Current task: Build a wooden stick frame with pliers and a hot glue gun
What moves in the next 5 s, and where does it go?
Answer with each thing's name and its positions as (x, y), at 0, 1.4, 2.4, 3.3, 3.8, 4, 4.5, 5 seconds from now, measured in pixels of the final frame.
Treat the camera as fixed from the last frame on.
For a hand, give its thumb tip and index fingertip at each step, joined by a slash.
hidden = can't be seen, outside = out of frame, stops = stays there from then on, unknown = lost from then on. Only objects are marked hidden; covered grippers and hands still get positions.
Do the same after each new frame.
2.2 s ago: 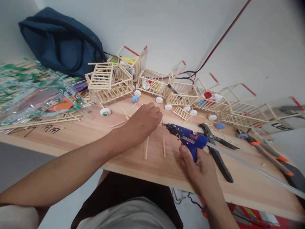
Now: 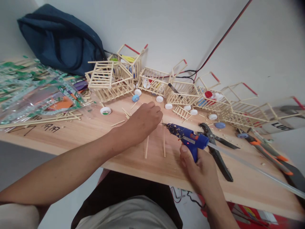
blue hot glue gun: (192, 140) (264, 150) (235, 144) (265, 168) (280, 174) (293, 180) stops
U-shaped wooden stick frame: (156, 134) (158, 132) (160, 130) (166, 128) (168, 128) (167, 126) (165, 122) (163, 121)
left hand: (158, 119)/(155, 123) (160, 119)/(157, 122) (162, 117)/(160, 122) (170, 116)/(169, 119) (172, 114)/(170, 118) (172, 113)/(170, 117) (167, 110)/(169, 112) (166, 108)/(167, 111)
right hand: (182, 146)/(184, 159) (263, 159)/(235, 158) (223, 150)/(222, 142) (262, 171)/(273, 165) unknown

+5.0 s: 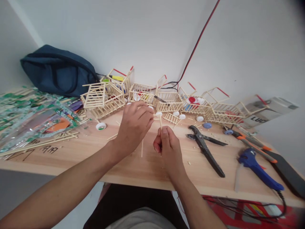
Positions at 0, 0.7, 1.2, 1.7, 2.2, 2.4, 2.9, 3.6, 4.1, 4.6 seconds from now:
left hand: (153, 118)/(154, 121) (153, 118)/(154, 120) (153, 118)/(154, 120) (155, 120)/(156, 120) (147, 108)/(148, 107) (150, 113)/(151, 107) (156, 121)/(156, 123) stops

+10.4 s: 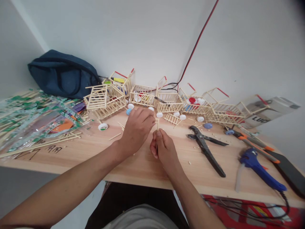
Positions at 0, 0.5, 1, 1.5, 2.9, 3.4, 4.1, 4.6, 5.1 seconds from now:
left hand: (155, 121)/(155, 124) (155, 122)/(155, 124) (155, 122)/(155, 124) (155, 122)/(154, 124) (155, 122)/(154, 124) (155, 122)/(154, 124) (155, 122)/(155, 124) (156, 120)/(156, 121) (145, 110)/(147, 115)
right hand: (157, 131)/(154, 141) (157, 131)/(154, 141) (157, 131)/(154, 141) (157, 131)/(155, 141) (157, 131)/(154, 141) (157, 131)/(154, 140) (157, 131)/(154, 141) (158, 130)/(155, 140) (164, 130)/(160, 139)

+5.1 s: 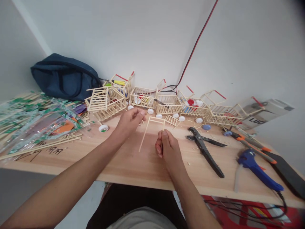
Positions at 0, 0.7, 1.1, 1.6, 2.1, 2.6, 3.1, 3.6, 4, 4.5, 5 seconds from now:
U-shaped wooden stick frame: (154, 130) (157, 133) (157, 134) (155, 136) (153, 138) (154, 138) (155, 134) (157, 132) stops
left hand: (146, 112)/(147, 117) (153, 130)/(151, 131) (152, 131)/(150, 128) (148, 134)/(149, 130) (147, 136)/(148, 133) (147, 135)/(149, 133) (148, 129)/(151, 121) (157, 132)/(150, 129) (155, 131)/(151, 132) (132, 118)/(135, 118) (136, 121)/(137, 123)
right hand: (164, 131)/(159, 140) (164, 135)/(158, 139) (164, 143)/(162, 149) (162, 144)/(163, 150) (162, 144)/(163, 150) (163, 145)/(164, 151) (163, 143)/(163, 149) stops

